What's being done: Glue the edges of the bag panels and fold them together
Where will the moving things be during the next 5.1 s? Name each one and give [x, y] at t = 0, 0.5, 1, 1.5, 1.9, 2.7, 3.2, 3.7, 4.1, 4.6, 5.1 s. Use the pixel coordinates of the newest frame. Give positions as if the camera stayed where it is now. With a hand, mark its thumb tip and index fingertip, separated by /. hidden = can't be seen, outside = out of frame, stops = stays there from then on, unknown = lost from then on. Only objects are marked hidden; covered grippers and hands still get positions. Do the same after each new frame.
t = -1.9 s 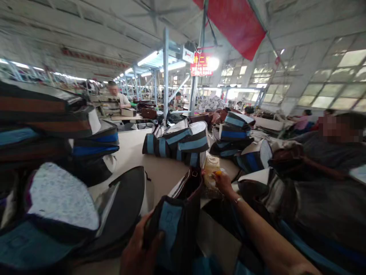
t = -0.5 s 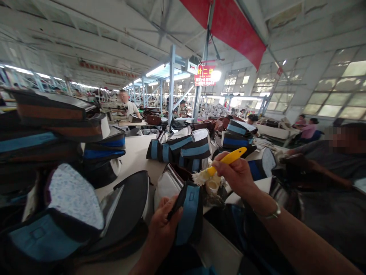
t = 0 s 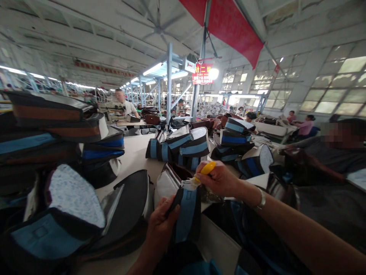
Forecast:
yellow-handled glue brush: [202, 173] [210, 163] [193, 177] [211, 160] [208, 199] [202, 171] [203, 177] [235, 173] [229, 185] [211, 208] [211, 199]
dark bag with blue and brown stripes: [180, 200] [181, 206] [182, 206] [180, 209] [173, 212] [175, 216] [175, 213] [187, 212] [188, 209] [178, 209] [173, 212]
left hand: [179, 206]/[181, 194] [183, 212]/[188, 197] [186, 223]/[198, 209] [177, 215]/[184, 201] [160, 201]/[163, 189] [168, 196]/[171, 191] [165, 190]/[167, 184] [168, 171]/[169, 171] [163, 168]/[166, 170] [170, 246]/[169, 223] [175, 222]/[180, 221]
right hand: [199, 176]/[200, 180] [203, 165]/[204, 171] [193, 179]/[199, 182] [206, 159]/[210, 165] [211, 187]/[211, 195] [195, 172]/[192, 174] [200, 177]/[198, 177] [237, 169]/[237, 173] [233, 183]/[236, 190] [215, 200]/[214, 208] unknown

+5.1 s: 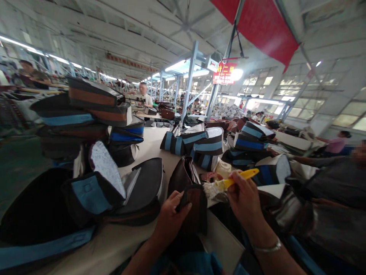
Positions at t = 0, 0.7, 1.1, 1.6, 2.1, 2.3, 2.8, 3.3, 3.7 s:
yellow-handled glue brush: [223, 191] [227, 172] [231, 165] [217, 180] [245, 170] [222, 190] [210, 182] [203, 167] [208, 163]
dark bag with blue and brown stripes: [188, 195] [190, 203] [185, 198] [186, 196] [193, 203] [190, 211] [190, 217] [194, 213] [195, 214]
left hand: [189, 204]/[193, 203] [192, 202]/[194, 205] [192, 205]/[198, 195] [196, 206]/[201, 198] [191, 199]/[194, 193] [178, 185]/[177, 177] [180, 196]/[182, 200] [186, 192]/[189, 197] [184, 190]/[186, 193]

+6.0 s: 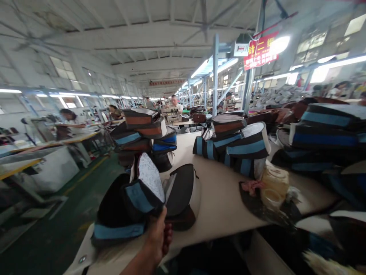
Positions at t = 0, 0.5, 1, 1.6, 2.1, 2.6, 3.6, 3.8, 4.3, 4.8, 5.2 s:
yellow-handled glue brush: hidden hidden [350, 229] [278, 188] [289, 191] [276, 173] [262, 177] [259, 178] [241, 184] [240, 200] [211, 196]
dark bag with brown stripe: hidden [205, 210] [193, 184] [193, 180] [198, 188] [205, 199] [204, 206] [202, 207] [204, 210] [203, 222] [196, 228]

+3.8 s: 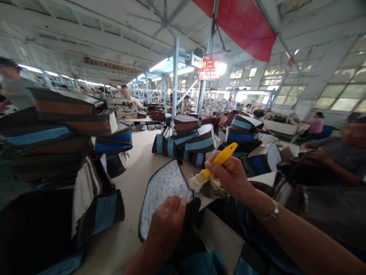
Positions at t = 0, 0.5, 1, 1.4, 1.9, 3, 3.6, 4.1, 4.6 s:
yellow-handled glue brush: [214, 164] [202, 172] [201, 185] [176, 189] [174, 173] [199, 175] [201, 177] [180, 183] [201, 164]
dark bag with brown stripe: [169, 202] [170, 205] [171, 215] [164, 225] [170, 226] [170, 193] [168, 207] [166, 209] [168, 205]
left hand: [180, 206]/[185, 198] [184, 210]/[190, 206] [156, 194]/[156, 188] [154, 206]/[152, 197] [162, 198]/[166, 200] unknown
right hand: [206, 166]/[207, 173] [194, 177]/[197, 181] [203, 170]/[203, 178] [182, 178]/[183, 185] [173, 169]/[174, 172] [204, 170]/[207, 176] [198, 171]/[202, 176] [178, 178]/[181, 183] [193, 164]/[194, 168]

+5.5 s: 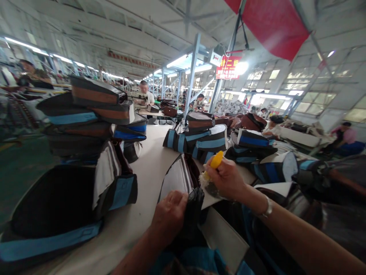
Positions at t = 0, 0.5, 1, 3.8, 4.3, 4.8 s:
yellow-handled glue brush: [212, 167] [219, 176] [216, 168] hidden hidden [252, 179]
dark bag with brown stripe: [181, 195] [181, 201] [185, 204] hidden [216, 120] [216, 120]
blue-striped bag with floral lining: [115, 180] [115, 180] [115, 180] [115, 180] [115, 180] [141, 177]
left hand: [183, 204]/[189, 197] [156, 196]/[155, 196] [174, 198]/[178, 188] unknown
right hand: [205, 169]/[207, 173] [219, 173]/[219, 173] [213, 162]/[214, 169] unknown

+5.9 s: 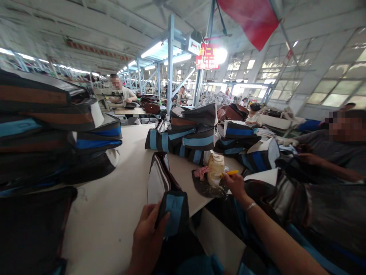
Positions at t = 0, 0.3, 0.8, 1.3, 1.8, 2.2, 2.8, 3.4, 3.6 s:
yellow-handled glue brush: [230, 174] [230, 171] [191, 169] [206, 171] [197, 179] [192, 179] [181, 201] [184, 173] [156, 175]
blue-striped bag with floral lining: [167, 195] [170, 196] [171, 202] [171, 204] [170, 206] [171, 207] [157, 212] [153, 221] [153, 223]
left hand: [166, 212]/[167, 204] [171, 205]/[172, 194] [179, 209]/[183, 203] [172, 210]/[178, 209] [177, 221]/[186, 204] [177, 225]/[189, 209] [131, 220]/[136, 215] [136, 213]/[145, 220] [139, 215]/[148, 219]
right hand: [221, 175]/[223, 178] [222, 170]/[226, 177] [186, 168]/[192, 175] [196, 172]/[199, 178] [193, 178]/[205, 185] [186, 185]/[194, 189] [179, 193]/[181, 201] [175, 167]/[178, 172] [148, 174]/[157, 183]

